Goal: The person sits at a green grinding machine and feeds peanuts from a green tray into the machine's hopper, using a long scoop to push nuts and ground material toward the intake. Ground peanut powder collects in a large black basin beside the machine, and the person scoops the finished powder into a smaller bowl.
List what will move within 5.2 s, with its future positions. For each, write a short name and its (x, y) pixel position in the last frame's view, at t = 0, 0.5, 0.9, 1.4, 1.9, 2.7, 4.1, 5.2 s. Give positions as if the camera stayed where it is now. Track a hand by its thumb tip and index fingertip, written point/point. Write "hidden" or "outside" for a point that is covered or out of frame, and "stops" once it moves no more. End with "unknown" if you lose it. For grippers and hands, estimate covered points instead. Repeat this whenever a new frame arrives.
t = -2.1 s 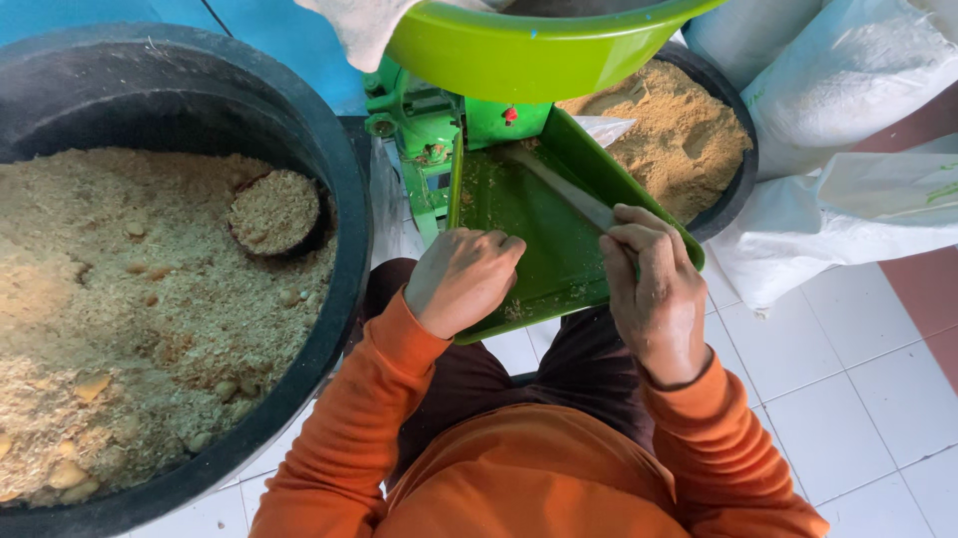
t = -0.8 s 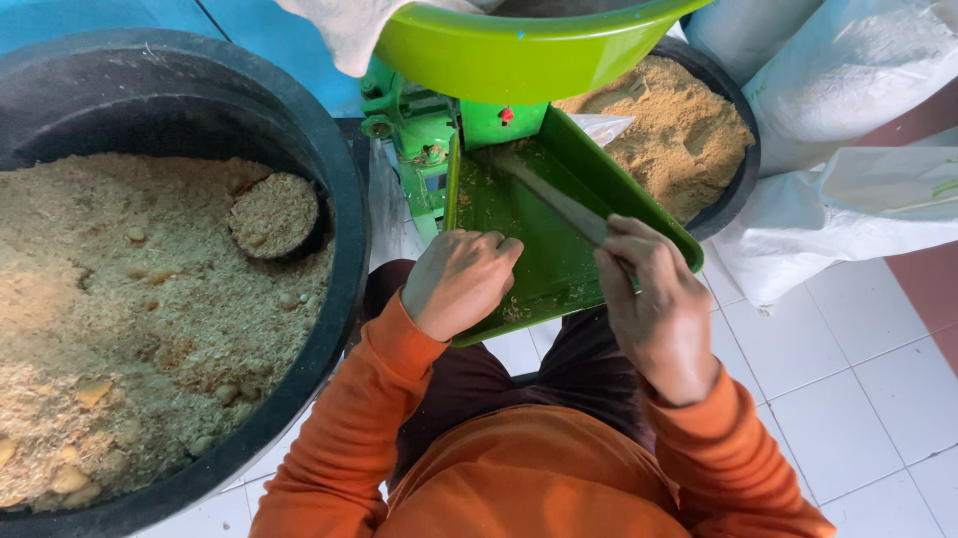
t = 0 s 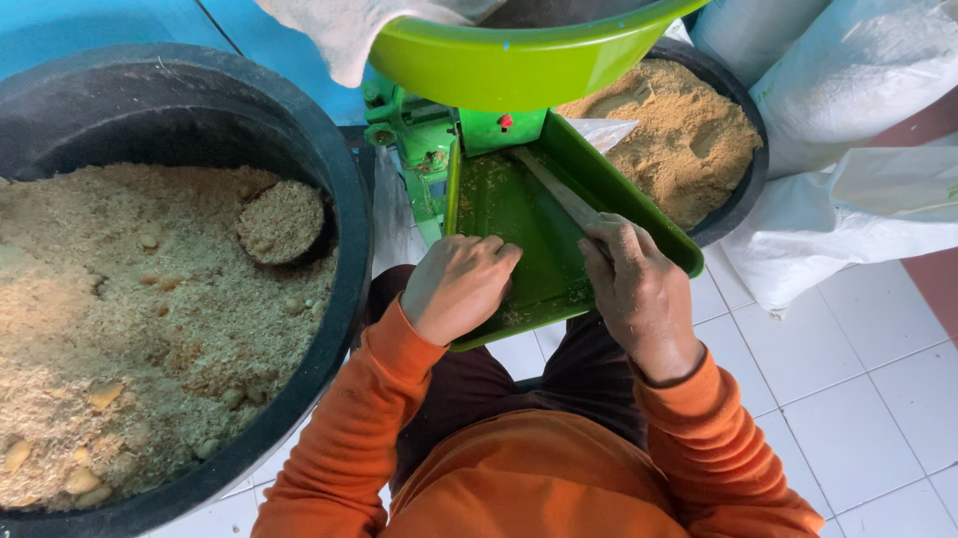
long wooden spatula: (573, 203) (582, 211) (614, 220) (589, 204) (593, 207) (587, 198) (583, 200) (604, 191)
left hand: (500, 271)/(502, 264) (501, 274)/(502, 265) (502, 272)/(500, 268) (501, 270)/(502, 264) (504, 272)/(505, 262) (504, 272)/(508, 257) (511, 270)/(511, 257) (255, 180)/(252, 186)
right hand: (584, 245)/(596, 228) (599, 246)/(617, 230) (662, 275)/(675, 263) (620, 255)/(624, 233) (629, 262)/(632, 240) (609, 236)/(612, 218) (603, 239)/(606, 214) (718, 265)/(726, 240)

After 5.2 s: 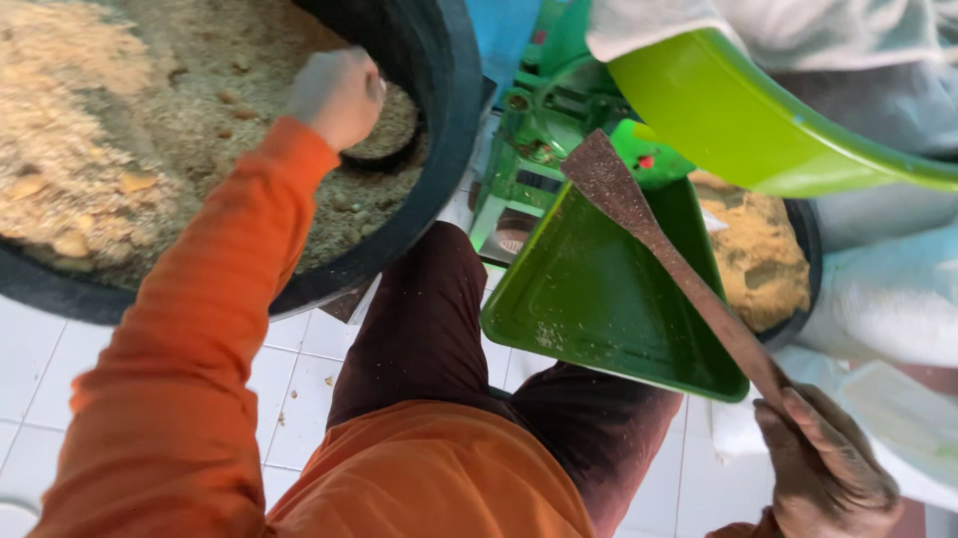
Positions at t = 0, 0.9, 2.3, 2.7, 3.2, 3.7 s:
long wooden spatula: (692, 287) (688, 292) (758, 336) (767, 348) (754, 350) (754, 350)
small dark bowl with pink rim: (380, 127) (372, 112) (553, 161) (600, 216) (623, 237) (633, 239)
left hand: (383, 78)/(375, 80) (378, 129)/(380, 133) (473, 182)/(478, 184) (532, 222)/(542, 182) (567, 231)/(577, 157) (568, 244)/(617, 171)
right hand: (754, 413)/(777, 398) (776, 417)/(783, 405) (862, 498)/(842, 489) (880, 511)/(845, 489) (853, 478)/(824, 458) (842, 474)/(814, 453)

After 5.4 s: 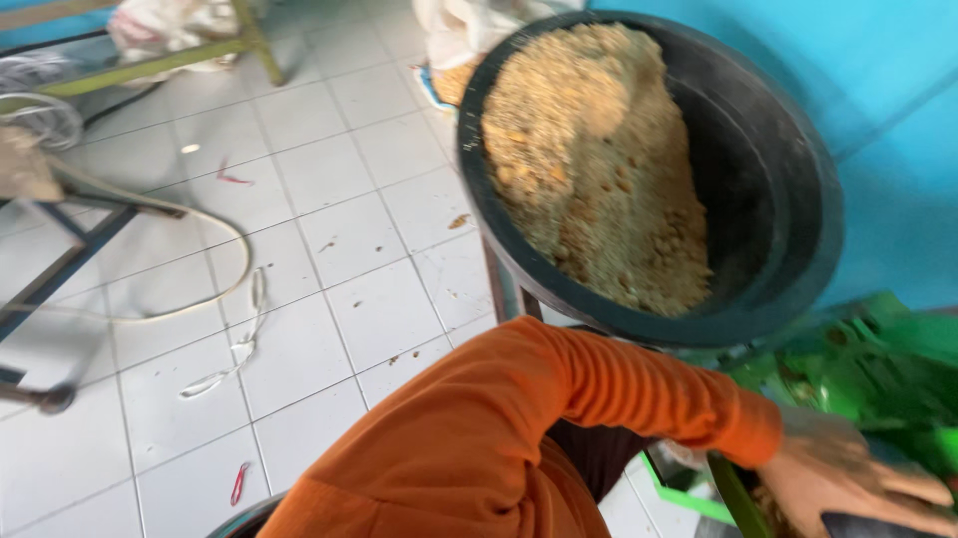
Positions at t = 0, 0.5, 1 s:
small dark bowl with pink rim: (895, 493) (914, 534) outside
left hand: outside (813, 489)/(918, 469) outside

